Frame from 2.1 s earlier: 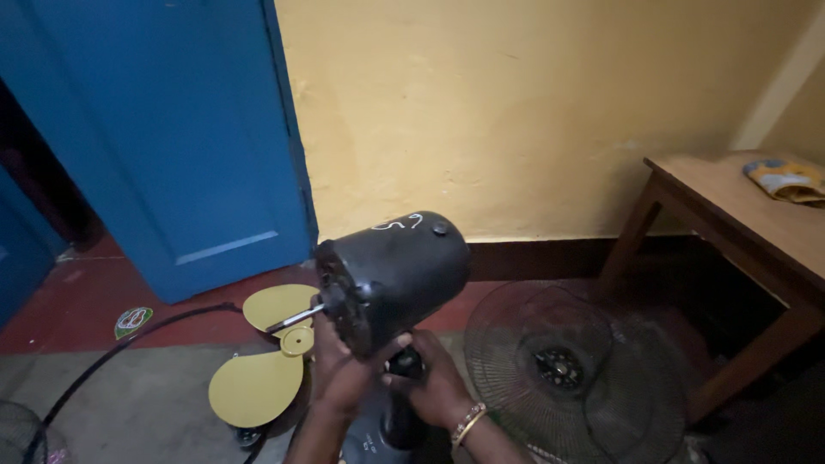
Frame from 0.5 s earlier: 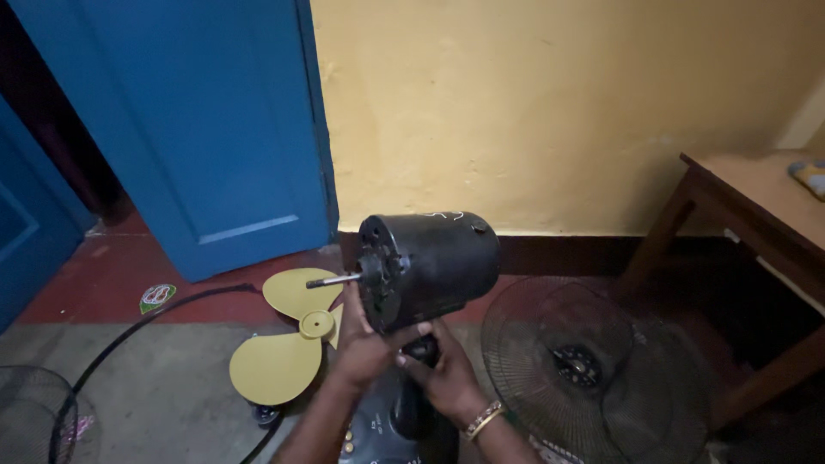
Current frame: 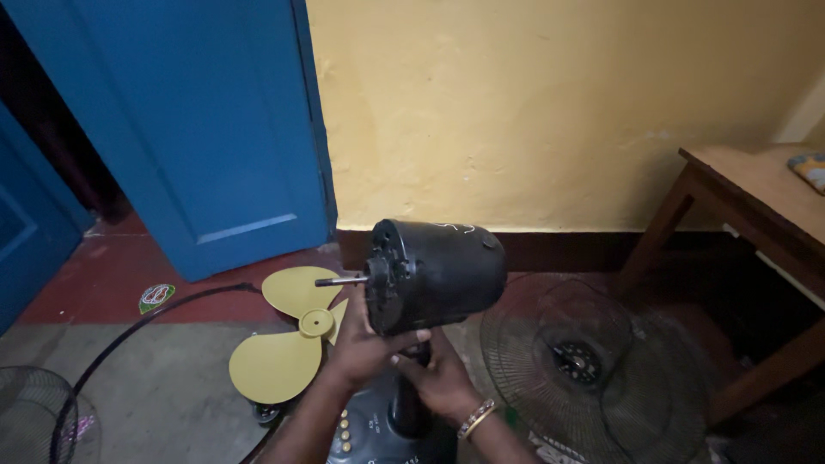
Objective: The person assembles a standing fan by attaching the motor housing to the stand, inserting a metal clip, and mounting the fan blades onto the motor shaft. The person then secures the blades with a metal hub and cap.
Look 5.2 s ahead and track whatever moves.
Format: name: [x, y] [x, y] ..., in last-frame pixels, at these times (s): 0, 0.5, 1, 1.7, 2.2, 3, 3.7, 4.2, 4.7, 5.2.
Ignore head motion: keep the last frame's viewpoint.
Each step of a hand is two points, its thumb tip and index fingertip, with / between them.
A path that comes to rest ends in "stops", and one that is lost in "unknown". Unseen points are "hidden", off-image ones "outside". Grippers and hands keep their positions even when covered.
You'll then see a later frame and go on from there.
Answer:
black fan stand with round base: [401, 419] [399, 420] [396, 417] [394, 419] [387, 416] [412, 397] stops
left hand: [425, 338]/[399, 278] [423, 351]/[389, 293] [418, 350]/[390, 301] [425, 360]/[424, 330] [421, 374]/[429, 334] [429, 354]/[423, 320] [435, 369]/[438, 333] [440, 350]/[432, 314] [456, 331]/[444, 294] [456, 334]/[460, 293]
right hand: [396, 361]/[413, 315] [403, 361]/[411, 333] [412, 380]/[406, 360] [405, 367]/[429, 325] [402, 372]/[426, 347] [421, 376]/[431, 326] [453, 312]/[452, 295] [463, 300]/[464, 275] [481, 242]/[446, 246] [466, 242]/[440, 251]

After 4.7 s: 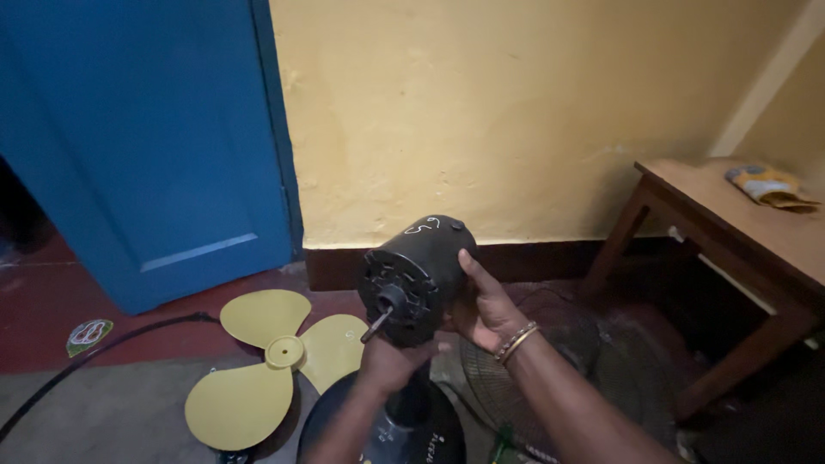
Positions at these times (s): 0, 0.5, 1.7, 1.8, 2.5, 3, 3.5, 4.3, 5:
black fan motor housing: [418, 276] [409, 280] [410, 279] [414, 280] [441, 284] [447, 282] [449, 284] [454, 280] [447, 282]
yellow three-blade fan propeller: [284, 352] [284, 352] [284, 352] [284, 352] [281, 346] [282, 338] [225, 300] [365, 272] [401, 281]
left hand: [443, 349]/[427, 311] [445, 353]/[445, 309] [428, 342]/[415, 303] [430, 343]/[419, 307] [432, 343]/[431, 322] [434, 330]/[432, 319] [436, 329]/[435, 316] [435, 333]/[435, 318] [429, 332]/[427, 309]
right hand: [467, 257]/[429, 262] [452, 257]/[422, 268] [463, 358]/[449, 367] [435, 402]/[427, 414] [288, 398]/[300, 409] [301, 392]/[300, 398] [270, 363]/[272, 361] [377, 326]/[375, 331] [385, 329]/[385, 332]

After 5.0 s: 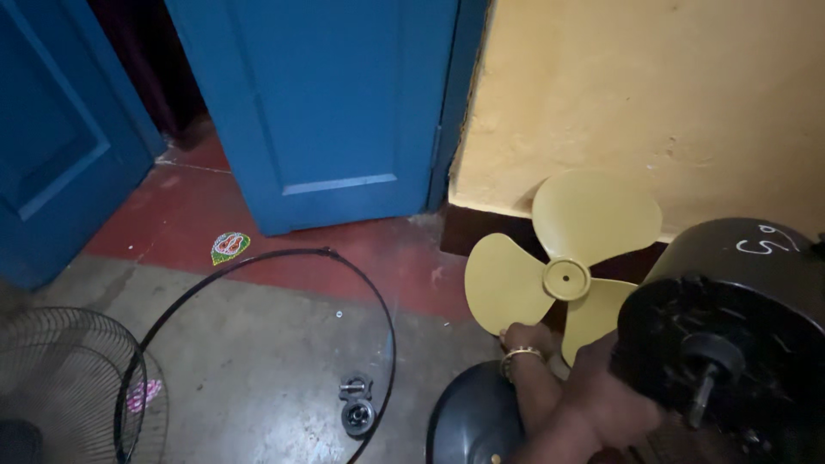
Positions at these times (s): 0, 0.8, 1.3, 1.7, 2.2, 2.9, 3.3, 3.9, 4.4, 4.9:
black fan motor housing: [731, 322] [727, 326] [716, 331] [705, 321] [642, 292] [636, 293] [625, 292] [632, 293] [643, 295] [632, 286]
yellow three-blade fan propeller: [566, 278] [561, 289] [621, 356] stops
left hand: [680, 389]/[672, 350] [683, 389]/[674, 360] [690, 408]/[671, 363] [663, 390]/[657, 364] [622, 384]/[622, 343] [651, 392]/[632, 351] [643, 389]/[623, 353] [653, 391]/[632, 357] [664, 395]/[640, 360] [649, 387]/[629, 350]
right hand: [517, 325]/[515, 328] [484, 330]/[487, 324] [450, 340]/[450, 338] [456, 374]/[452, 367] outside/[603, 456] outside outside outside outside outside

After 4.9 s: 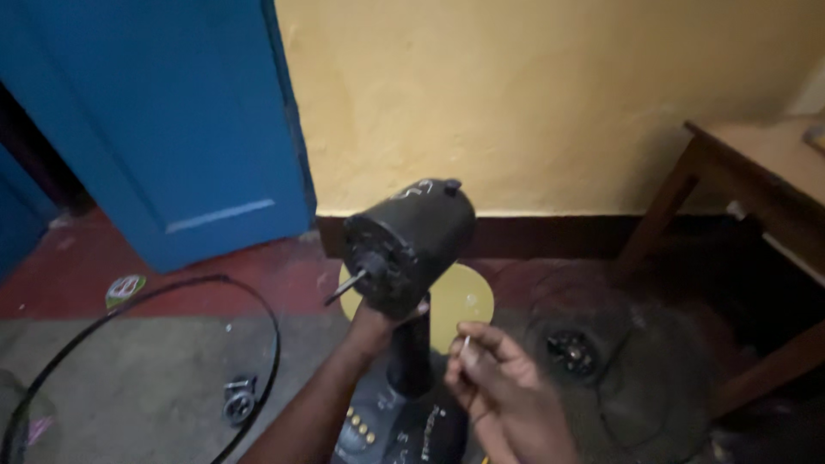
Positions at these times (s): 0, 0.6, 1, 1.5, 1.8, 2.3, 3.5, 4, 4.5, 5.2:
black fan motor housing: [407, 245] [413, 245] [416, 262] [421, 260] [428, 256] [430, 255] [441, 244] [436, 245] [426, 243] [447, 236]
small silver bolt: [465, 343] [460, 357] [455, 348] [446, 332] [442, 325] [445, 316] hidden hidden hidden [523, 312]
left hand: [424, 313]/[417, 291] [423, 319]/[423, 291] [425, 328]/[422, 294] [426, 324]/[437, 297] [424, 322]/[433, 296] [430, 313]/[435, 300] [425, 302]/[423, 288] [425, 303]/[430, 289] [435, 299]/[426, 286] [437, 301]/[428, 295]
right hand: [474, 361]/[469, 334] [474, 354]/[461, 357] [443, 347]/[451, 330] [421, 335]/[430, 303] [424, 336]/[428, 298] [424, 323]/[430, 302] [416, 288]/[430, 280] [402, 313]/[500, 256] [405, 318]/[463, 199] [488, 280]/[513, 280]

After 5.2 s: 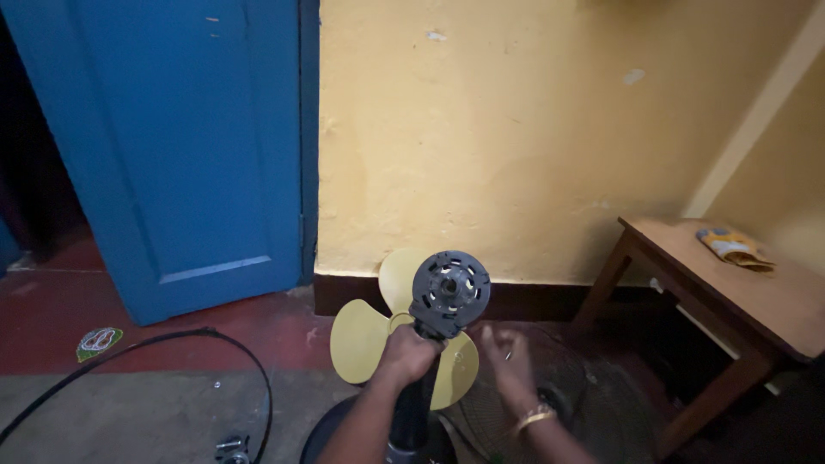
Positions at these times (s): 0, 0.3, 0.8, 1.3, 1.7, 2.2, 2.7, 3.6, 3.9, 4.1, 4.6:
black fan motor housing: [451, 291] [454, 291] [455, 293] [456, 289] [459, 285] [459, 286] [465, 289] [464, 294] [455, 292] [442, 304] [445, 310]
black fan stand with round base: [405, 436] [405, 436] [405, 436] [405, 436] [405, 436] [405, 436] [378, 460] [391, 451] [393, 439] [395, 435] [407, 444]
left hand: [444, 344]/[432, 341] [444, 344]/[433, 342] [443, 343]/[432, 345] [440, 334]/[432, 338] [441, 343]/[432, 334] [444, 339]/[435, 337] [440, 353]/[418, 326] outside outside [267, 439]/[261, 425] [417, 284]/[414, 274]
right hand: [483, 328]/[498, 331] [458, 333]/[450, 351] [444, 331]/[463, 373] [438, 325]/[437, 350] [459, 317]/[459, 358] [443, 328]/[438, 348] [430, 335]/[426, 338] [431, 339]/[431, 342] [421, 346]/[424, 335] [408, 355]/[422, 337] [398, 372]/[435, 336]

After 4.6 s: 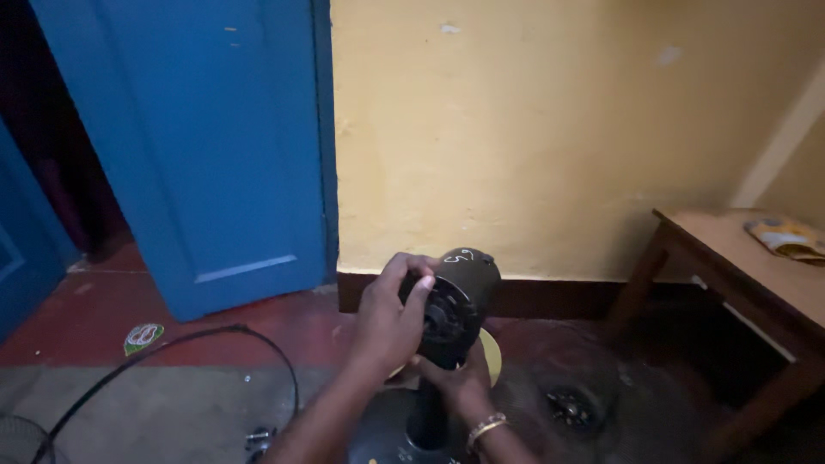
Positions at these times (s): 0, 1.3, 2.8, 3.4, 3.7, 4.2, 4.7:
black fan motor housing: [455, 303] [450, 301] [439, 311] [435, 307] [438, 304] [428, 310] [419, 297]
black fan stand with round base: [423, 432] [419, 443] [426, 443] [426, 443] [426, 443] [430, 420] [414, 405]
left hand: [422, 277]/[420, 268] outside [457, 398]/[444, 369] [446, 351]/[428, 335] [446, 348]/[435, 328] [439, 364]/[421, 329] [427, 349]/[413, 318]
right hand: [412, 363]/[450, 328] [416, 360]/[442, 331] [456, 382]/[456, 346] [473, 450]/[470, 443] outside/[474, 453] [423, 424]/[460, 367] [394, 393]/[422, 367]

